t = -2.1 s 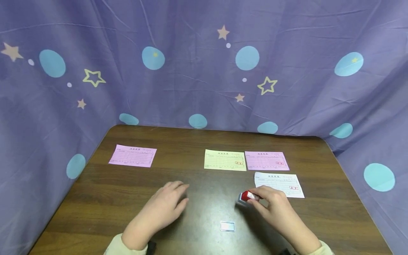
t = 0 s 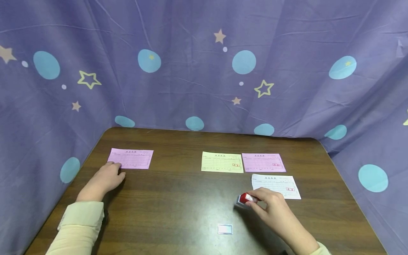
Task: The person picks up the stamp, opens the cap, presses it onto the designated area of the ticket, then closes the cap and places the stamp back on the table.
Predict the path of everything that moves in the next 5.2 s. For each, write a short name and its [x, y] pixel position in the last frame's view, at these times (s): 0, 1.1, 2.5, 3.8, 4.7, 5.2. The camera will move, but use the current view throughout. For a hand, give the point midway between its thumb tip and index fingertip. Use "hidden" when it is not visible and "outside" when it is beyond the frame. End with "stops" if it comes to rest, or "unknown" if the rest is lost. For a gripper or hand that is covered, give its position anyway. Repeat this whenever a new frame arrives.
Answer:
pink paper ticket: [130, 159] [136, 166] [149, 179] [160, 184] [167, 189] [171, 191]
left hand: [117, 170] [124, 180] [138, 195] [149, 200] [155, 206] [159, 207]

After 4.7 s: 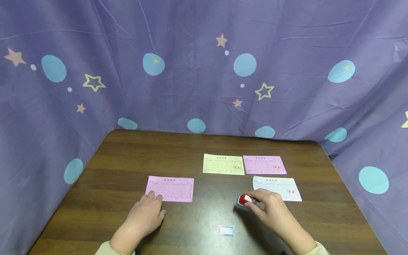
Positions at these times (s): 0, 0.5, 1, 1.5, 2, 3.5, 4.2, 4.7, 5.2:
pink paper ticket: [170, 189] [174, 191] [179, 193] [182, 195] [186, 197] [199, 202] [210, 206] [212, 205] [213, 205]
red and grey stamp: [245, 200] [245, 200] [245, 201] [244, 201] [244, 201] [236, 204] [230, 206] stops
left hand: [157, 207] [161, 208] [165, 211] [169, 213] [174, 215] [188, 222] [197, 225] [200, 226] [200, 227]
right hand: [241, 201] [241, 202] [240, 202] [240, 202] [240, 202] [232, 204] [226, 205] [225, 207] [224, 207]

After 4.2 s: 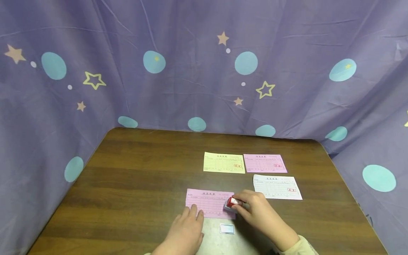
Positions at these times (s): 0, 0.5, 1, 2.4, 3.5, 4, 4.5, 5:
pink paper ticket: [210, 204] [213, 204] [214, 204] [214, 204] [214, 204] [217, 201] [221, 196] [226, 190]
red and grey stamp: [231, 204] [230, 205] [229, 205] [229, 205] [244, 199] [247, 201] stops
left hand: [198, 224] [201, 224] [201, 225] [199, 226] [199, 226] [202, 223] [207, 217] [211, 211]
right hand: [227, 203] [226, 205] [224, 205] [224, 205] [240, 200] [243, 202] [245, 201] [246, 201]

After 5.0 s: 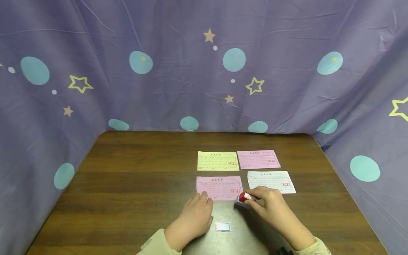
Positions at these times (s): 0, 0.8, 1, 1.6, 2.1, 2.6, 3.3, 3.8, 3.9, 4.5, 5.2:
left hand: [206, 211] [209, 206] [209, 205] [209, 210] [212, 220] [214, 231] [212, 232] [212, 232] [213, 233] [214, 232] [210, 231]

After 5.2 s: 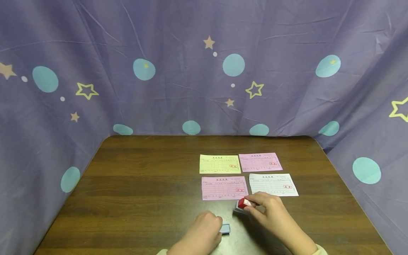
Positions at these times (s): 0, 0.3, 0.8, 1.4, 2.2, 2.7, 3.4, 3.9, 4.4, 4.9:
red and grey stamp: [243, 204] [241, 203] [240, 202] [237, 201] [233, 203] [231, 205] stops
grey rectangular stamp cap: [224, 229] [222, 220] [217, 213] [217, 211] stops
left hand: [211, 232] [212, 226] [209, 220] [209, 215] [215, 211] stops
right hand: [239, 204] [237, 204] [237, 203] [235, 202] [232, 204] [231, 205] stops

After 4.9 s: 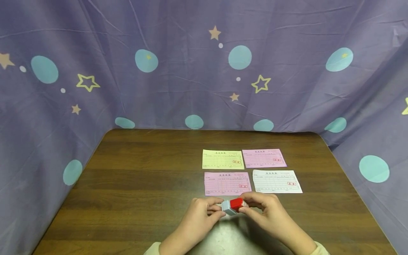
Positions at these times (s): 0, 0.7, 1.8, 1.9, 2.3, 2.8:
red and grey stamp: [235, 205] [234, 208] [234, 211] [235, 212] [240, 213] [243, 212]
grey rectangular stamp cap: [223, 207] [223, 210] [224, 214] [225, 214] [235, 216] [240, 215]
left hand: [221, 207] [221, 213] [222, 217] [222, 217] [221, 216] [221, 214]

